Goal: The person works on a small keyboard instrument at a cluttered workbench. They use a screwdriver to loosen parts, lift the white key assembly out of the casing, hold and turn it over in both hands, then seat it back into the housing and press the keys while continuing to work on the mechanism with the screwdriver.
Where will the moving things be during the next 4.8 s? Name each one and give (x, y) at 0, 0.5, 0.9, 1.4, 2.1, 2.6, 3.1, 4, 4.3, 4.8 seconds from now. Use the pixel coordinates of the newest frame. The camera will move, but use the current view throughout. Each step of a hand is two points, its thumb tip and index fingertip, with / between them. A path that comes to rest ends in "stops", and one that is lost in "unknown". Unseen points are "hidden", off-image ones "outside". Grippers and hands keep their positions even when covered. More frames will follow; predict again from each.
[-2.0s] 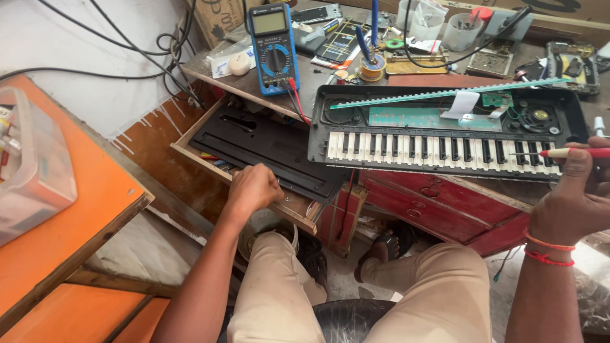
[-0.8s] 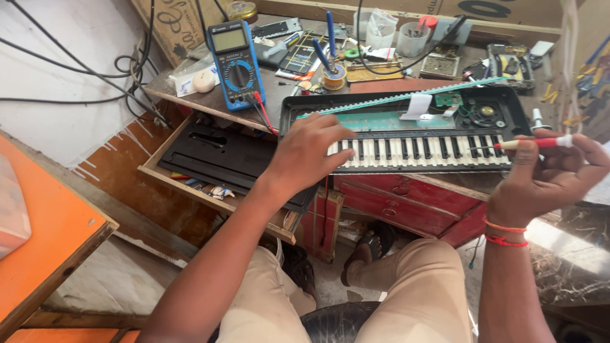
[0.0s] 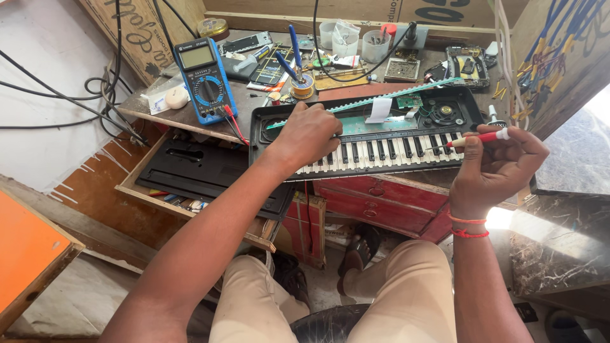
red and white screwdriver: (475, 139) (480, 138) (489, 139) (508, 140) (503, 138) (504, 138) (490, 137) (402, 273) (409, 273) (415, 270)
black key strip: (375, 150) (375, 146) (376, 140) (362, 116) (304, 81) (222, 124) (225, 135) (263, 216) (266, 222) (274, 224)
left hand: (334, 143)/(335, 136) (338, 138)/(343, 133) (340, 133)/(340, 134) (318, 134)/(321, 124) (273, 145)/(273, 130) (247, 179)/(260, 166) (265, 185)/(276, 170) (302, 226)/(302, 210) (309, 231)/(307, 215) (319, 234)/(320, 220)
right hand: (472, 136)/(507, 134) (476, 135)/(511, 134) (490, 137)/(528, 137) (514, 140)/(557, 140) (507, 142)/(546, 135) (509, 136)/(512, 130) (492, 136)/(496, 131) (383, 271)/(377, 259) (384, 269)/(381, 263) (404, 264)/(392, 260)

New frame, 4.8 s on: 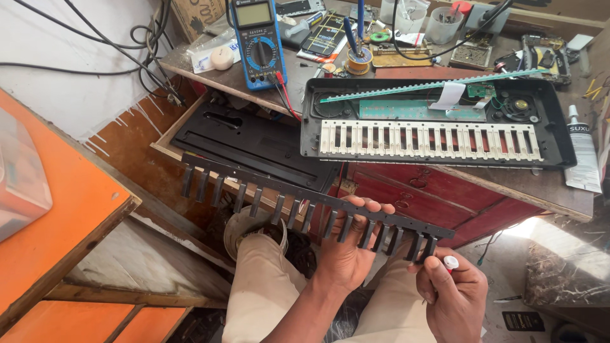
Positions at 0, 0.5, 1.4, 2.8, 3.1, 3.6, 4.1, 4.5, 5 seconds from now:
red and white screwdriver: (447, 268) (449, 269) (457, 287) (509, 252) (513, 252) (516, 255) stops
black key strip: (313, 203) (319, 205) (298, 200) (371, 181) (375, 182) (372, 196) (379, 190) stops
left hand: (358, 219)/(359, 205) (352, 218)/(355, 205) (350, 216)/(350, 202) (329, 223)/(332, 216) (328, 215)/(336, 210) (310, 211)/(322, 193) (309, 212)/(297, 193) (313, 222)/(296, 191) (285, 201)/(289, 185)
right hand: (436, 260)/(423, 255) (443, 261)/(428, 271) (435, 277)/(439, 285) (497, 233)/(486, 234) (502, 234)/(492, 237) (506, 234)/(498, 239) (510, 234)/(503, 240) stops

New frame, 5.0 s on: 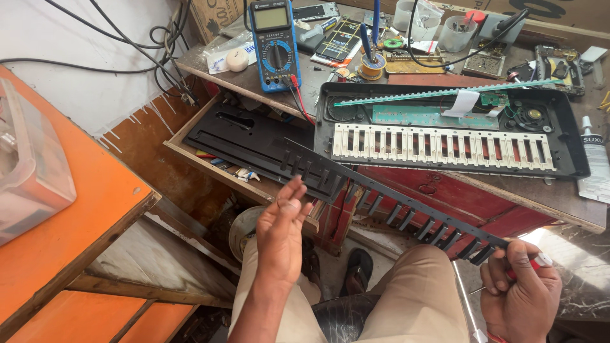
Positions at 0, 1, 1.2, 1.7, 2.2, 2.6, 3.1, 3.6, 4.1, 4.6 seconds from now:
red and white screwdriver: (524, 268) (521, 272) (516, 270) (516, 269) (465, 265) (451, 269) (472, 270) (472, 271) (491, 256) (534, 133)
black key strip: (391, 198) (392, 196) (386, 203) (386, 208) (340, 187) (261, 157) (258, 150) (258, 155) stops
left hand: (294, 203)/(298, 187) (267, 198)/(272, 214) (281, 205)/(283, 217) (303, 207)/(330, 208) (351, 214)/(354, 202) (272, 170)/(274, 166) (270, 143)/(267, 144) (282, 162)/(263, 159) (302, 162)/(279, 143) (353, 183)/(307, 142)
right hand: (520, 245)/(511, 252) (520, 247)/(511, 260) (514, 247)/(505, 255) (513, 247)/(504, 254) (458, 246)/(444, 240) (440, 260)/(423, 245) (462, 263)/(445, 250) (462, 262)/(446, 252) (477, 248)/(463, 234) (502, 134)/(510, 123)

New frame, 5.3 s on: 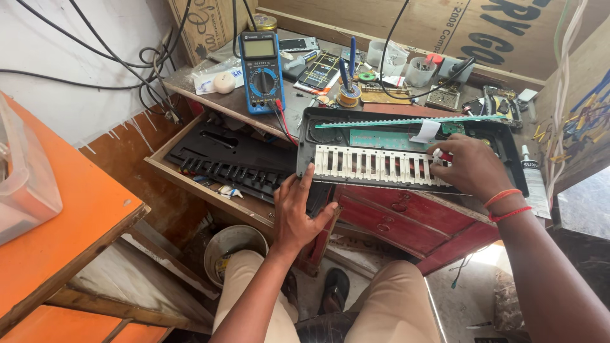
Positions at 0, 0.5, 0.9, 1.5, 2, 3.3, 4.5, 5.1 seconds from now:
red and white screwdriver: (444, 156) (443, 153) (442, 158) (445, 156) (448, 156) (388, 142) (468, 134) (526, 128)
white key assembly: (402, 168) (402, 168) (402, 168) (402, 168) (402, 168) (402, 168) (408, 154) (414, 133)
left hand: (335, 205)/(311, 167) (336, 204)/(312, 166) (335, 203)/(313, 166) (335, 204)/(313, 167) (332, 202)/(315, 171) (332, 202)/(315, 170) (327, 200)/(310, 172) (324, 201)/(296, 168)
right hand: (434, 166)/(431, 154) (434, 160)/(437, 149) (433, 160)/(437, 151) (432, 158)/(433, 148) (431, 158)/(432, 149) (378, 155)/(376, 140) (454, 145)/(453, 139) (500, 128)/(500, 122)

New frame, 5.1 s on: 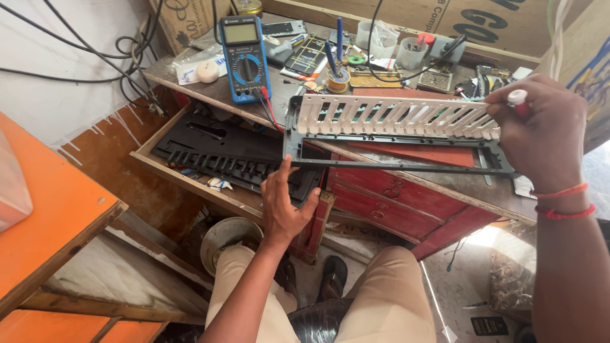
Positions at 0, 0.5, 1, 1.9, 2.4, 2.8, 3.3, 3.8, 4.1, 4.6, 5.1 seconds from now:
red and white screwdriver: (520, 108) (536, 246) (464, 268) (468, 284) (480, 288) (467, 284) (447, 279) (428, 274) (415, 274) (397, 281) (423, 269)
white key assembly: (405, 117) (454, 260) (410, 288) (331, 227) (307, 224) (308, 225) (305, 224) (307, 223) (308, 224) (325, 228) (382, 211)
left hand: (317, 190)/(287, 158) (308, 219)/(314, 208) (378, 281)/(410, 292) (320, 237)/(328, 219) (301, 224)/(311, 206) (299, 225)/(311, 208) (295, 225)/(306, 207) (296, 226)/(308, 209) (295, 228)/(307, 210) (307, 227)/(319, 211) (329, 248)/(333, 259)
right hand: (493, 109)/(493, 103) (507, 215)/(514, 225) (437, 247)/(443, 251) (454, 270)/(447, 263) (454, 271)/(464, 259) (447, 273)/(456, 287) (430, 271)/(435, 279) (411, 266)/(418, 277) (397, 268)/(398, 271) (398, 257)/(384, 254) (430, 242)/(421, 239)

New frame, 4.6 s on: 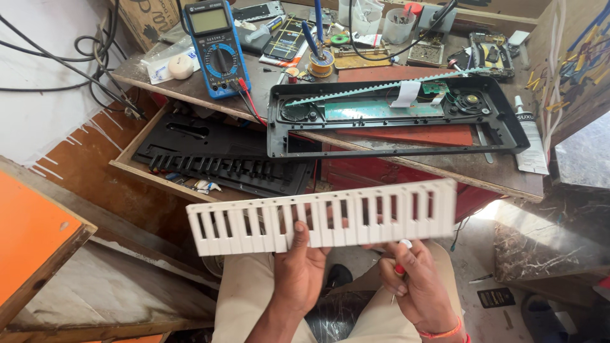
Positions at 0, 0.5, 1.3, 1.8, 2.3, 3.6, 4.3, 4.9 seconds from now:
red and white screwdriver: (400, 268) (426, 254) (433, 257) (439, 255) (447, 256) (443, 259) (430, 257) (423, 257)
white key assembly: (322, 220) (380, 197) (388, 203) (394, 201) (407, 201) (397, 204) (386, 203) (375, 202)
left hand: (303, 222)/(314, 204) (328, 241)/(333, 252) (320, 237)/(336, 233) (281, 231)/(306, 202) (272, 223)/(298, 196) (285, 235)/(329, 209) (295, 250)/(358, 220) (326, 243)/(364, 243)
right hand: (400, 243)/(385, 241) (431, 225)/(422, 223) (441, 228)/(428, 225) (448, 229)/(435, 224) (459, 226)/(447, 223) (455, 230)/(440, 226) (440, 229)/(426, 224) (433, 227)/(423, 231)

